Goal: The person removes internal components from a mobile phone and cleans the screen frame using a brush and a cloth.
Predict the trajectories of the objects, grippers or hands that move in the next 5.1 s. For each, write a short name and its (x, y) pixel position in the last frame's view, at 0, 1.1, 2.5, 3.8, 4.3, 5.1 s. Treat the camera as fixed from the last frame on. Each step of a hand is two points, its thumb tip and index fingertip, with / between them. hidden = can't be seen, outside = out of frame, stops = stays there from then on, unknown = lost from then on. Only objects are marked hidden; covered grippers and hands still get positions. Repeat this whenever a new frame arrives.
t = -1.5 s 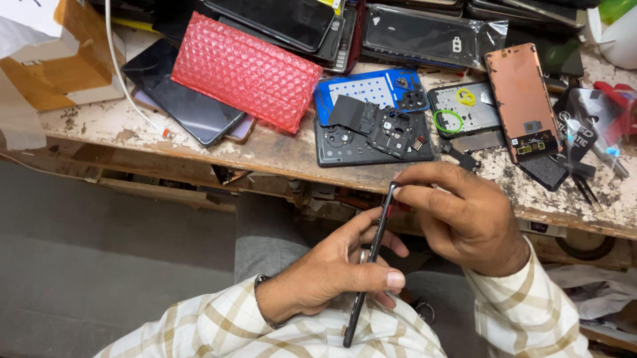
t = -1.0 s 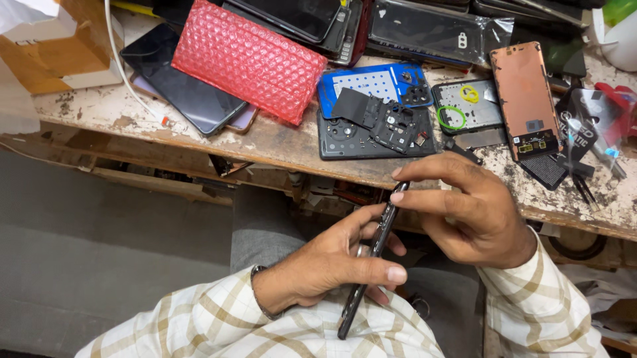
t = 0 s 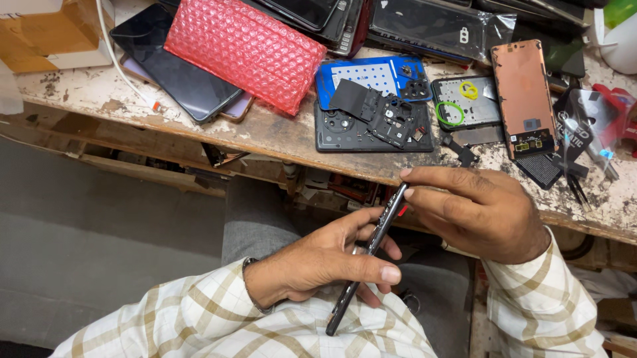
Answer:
black phone body with exposed silver frame: (367, 257) (368, 258) (372, 243) (411, 129) (380, 132) (358, 137)
copper-backed phone display panel: (371, 259) (372, 259) (385, 237) (434, 122) (409, 115) (410, 120)
left hand: (386, 275)/(398, 220) (388, 280)/(402, 219) (405, 267)/(405, 192) (454, 151)/(413, 70) (418, 142)/(383, 71) (382, 134)/(373, 84)
right hand: (410, 205)/(412, 191) (410, 208)/(417, 188) (437, 201)/(445, 171) (427, 191)/(427, 143) (417, 180)/(410, 133) (430, 144)/(416, 137)

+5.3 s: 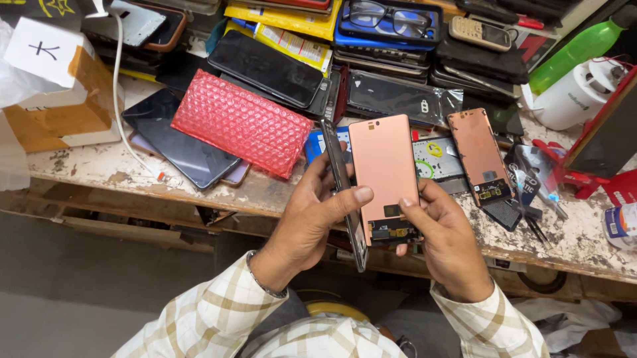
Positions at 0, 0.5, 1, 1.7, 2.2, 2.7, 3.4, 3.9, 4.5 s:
black phone body with exposed silver frame: (343, 195) (342, 191) (345, 193) (327, 198) (321, 210) (314, 222) (321, 233) (353, 216) (361, 228)
copper-backed phone display panel: (385, 179) (387, 178) (390, 180) (395, 179) (432, 136) (412, 102) (394, 99) stops
left hand: (363, 194)/(352, 149) (359, 195)/(354, 150) (364, 195)/(359, 148) (321, 168)/(357, 162) (312, 174)/(351, 159) (300, 182)/(344, 164) (282, 182)/(352, 181) (311, 165)/(381, 174) (322, 175)/(386, 190)
right hand: (407, 198)/(395, 190) (408, 196)/(396, 189) (412, 197)/(399, 191) (417, 199)/(401, 190) (449, 158)/(436, 146) (407, 111)/(403, 112) (418, 132)/(400, 122) (371, 308)/(364, 252) (352, 300)/(346, 242)

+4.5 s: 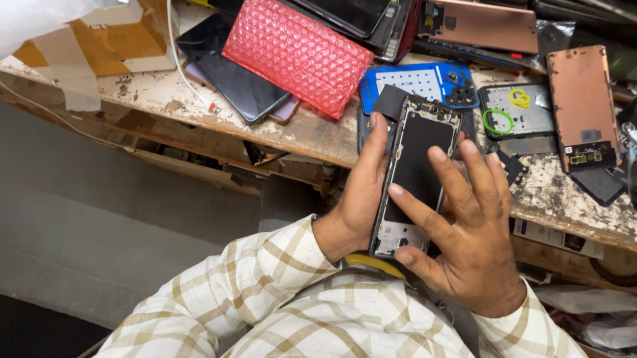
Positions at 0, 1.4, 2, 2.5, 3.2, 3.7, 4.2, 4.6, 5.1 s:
black phone body with exposed silver frame: (414, 179) (402, 202) (400, 197) (410, 194) (411, 183) (414, 173) (412, 173) (415, 177) (406, 161)
left hand: (376, 117)/(451, 139) (367, 137)/(441, 154) (361, 135)/(433, 139) (370, 128)/(447, 135) (366, 123)/(449, 139) (357, 116)/(443, 134) (356, 119)/(445, 133) (359, 119)/(443, 140) (346, 104)/(435, 116)
right hand: (394, 252)/(396, 192) (402, 251)/(390, 182) (382, 261)/(374, 186) (407, 243)/(399, 179) (396, 261)/(387, 200) (387, 243)/(395, 208) (388, 243)/(394, 220) (386, 239)/(389, 211) (370, 266)/(377, 234)

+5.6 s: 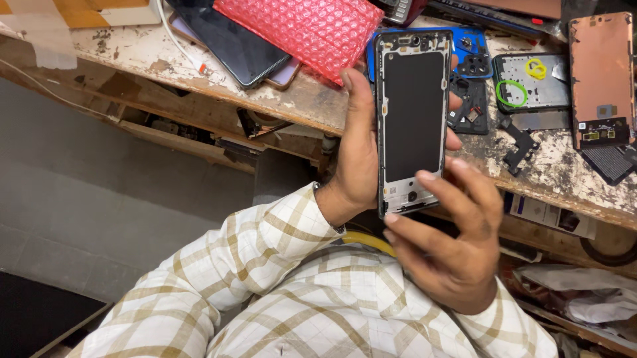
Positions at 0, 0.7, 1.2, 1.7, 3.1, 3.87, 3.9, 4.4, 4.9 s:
black phone body with exposed silver frame: (413, 123) (390, 115) (396, 111) (394, 116) (403, 113) (388, 125) (388, 125) (373, 133) (389, 147)
left hand: (340, 75)/(436, 78) (324, 72)/(419, 61) (323, 52)/(416, 46) (321, 59)/(421, 48) (353, 47)/(445, 53) (341, 63)/(425, 68) (341, 63)/(426, 68) (310, 71)/(411, 70) (327, 86)/(426, 85)
right hand: (386, 232)/(391, 218) (415, 209)/(426, 198) (441, 186)/(459, 182) (447, 192)/(467, 183) (532, 207)/(547, 196) outside outside outside (432, 205)/(447, 175)

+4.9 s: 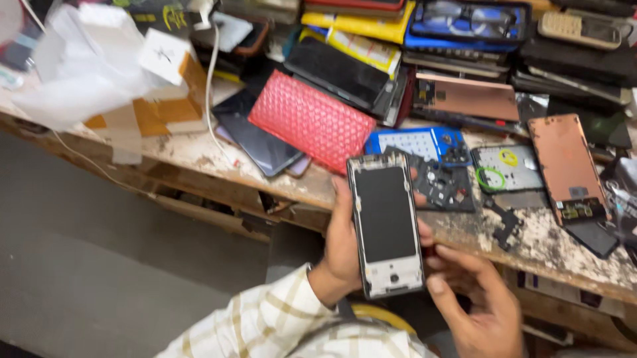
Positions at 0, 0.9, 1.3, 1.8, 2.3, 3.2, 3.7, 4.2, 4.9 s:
black phone body with exposed silver frame: (386, 225) (383, 199) (380, 202) (378, 212) (383, 226) (392, 234) (396, 237) (385, 235) (385, 234)
left hand: (333, 177)/(414, 174) (325, 172)/(409, 160) (319, 172)/(405, 160) (318, 176)/(406, 167) (328, 187)/(413, 184) (350, 228)/(408, 196) (363, 230)/(414, 204) (337, 189)/(414, 187) (330, 191)/(412, 187)
right hand: (433, 278)/(443, 249) (423, 277)/(427, 256) (435, 271)/(424, 260) (430, 273)/(421, 269) (425, 265)/(418, 264) (426, 263)/(432, 255) (427, 265)/(434, 262) (477, 271)/(470, 273) (436, 275)/(426, 263)

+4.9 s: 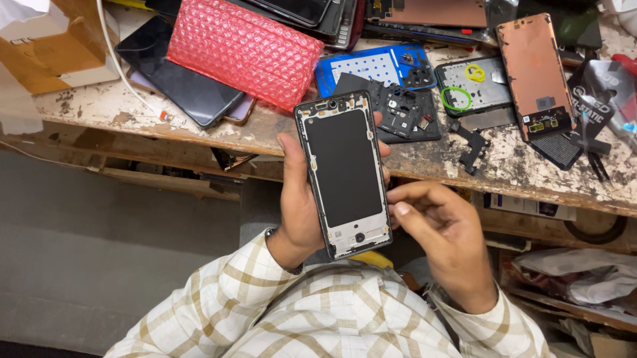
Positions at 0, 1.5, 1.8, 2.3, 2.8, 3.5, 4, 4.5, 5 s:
black phone body with exposed silver frame: (344, 175) (341, 177) (341, 177) (340, 176) (342, 170) (356, 195) (367, 213) (368, 217) (369, 220)
left hand: (276, 134)/(371, 119) (277, 148)/(368, 122) (277, 148)/(367, 125) (273, 143)/(365, 121) (273, 125)/(369, 108) (297, 140)/(395, 140) (313, 161)/(404, 176) (321, 165)/(404, 185) (325, 160)/(405, 179)
right hand: (403, 210)/(393, 199) (386, 213)/(382, 200) (384, 212)/(380, 201) (383, 203)/(378, 197) (388, 217)/(378, 194) (407, 175)/(412, 141) (411, 154)/(407, 147) (406, 154)/(399, 147) (417, 160)/(406, 146)

